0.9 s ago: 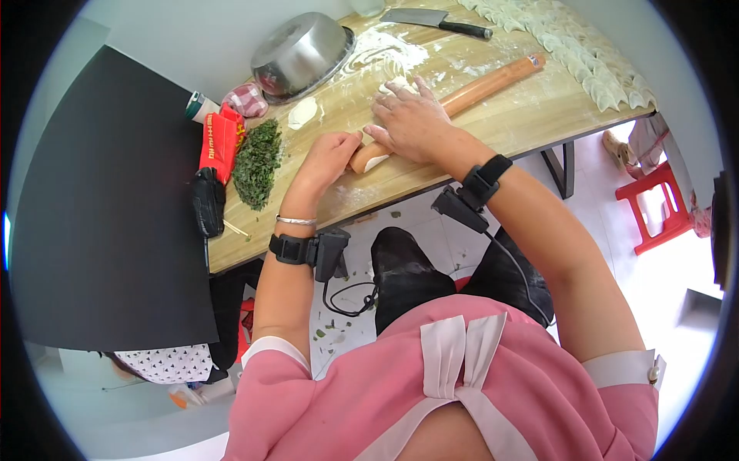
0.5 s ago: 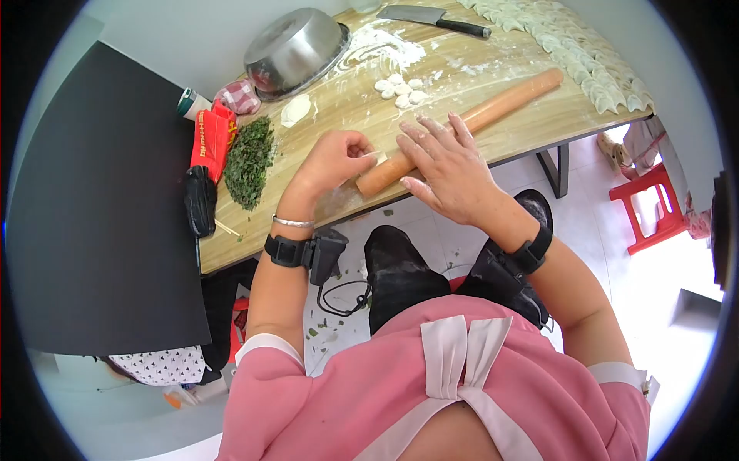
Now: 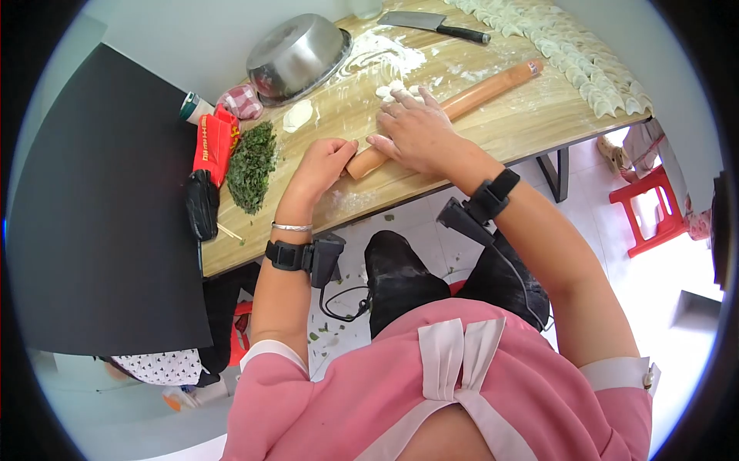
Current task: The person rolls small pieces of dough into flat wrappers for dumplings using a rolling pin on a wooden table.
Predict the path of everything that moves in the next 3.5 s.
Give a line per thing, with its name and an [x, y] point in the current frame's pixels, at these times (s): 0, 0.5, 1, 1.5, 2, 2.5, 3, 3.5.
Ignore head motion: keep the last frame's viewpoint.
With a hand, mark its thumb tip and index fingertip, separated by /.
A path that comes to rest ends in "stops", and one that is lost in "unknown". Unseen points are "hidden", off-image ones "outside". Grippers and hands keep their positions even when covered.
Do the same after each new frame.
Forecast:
wooden rolling pin: [447, 112] [462, 133] [447, 114] [454, 125] [453, 125] [439, 111] [453, 134] [444, 127]
flattened dough wrapper: [374, 159] [369, 154] [370, 160] [371, 165] [373, 162] [359, 157] [360, 164] [365, 165]
left hand: [355, 145]/[356, 163] [365, 153]/[362, 159] [369, 145]/[363, 151] [361, 157]/[355, 168] [366, 158]/[359, 158] [353, 145]/[351, 156] [354, 162]/[354, 154] [364, 151]/[363, 156]
right hand: [373, 139]/[382, 111] [409, 193]/[410, 148] [381, 152]/[386, 121] [397, 172]/[401, 134] [404, 179]/[405, 140] [369, 141]/[379, 111] [410, 187]/[415, 145] [393, 169]/[401, 135]

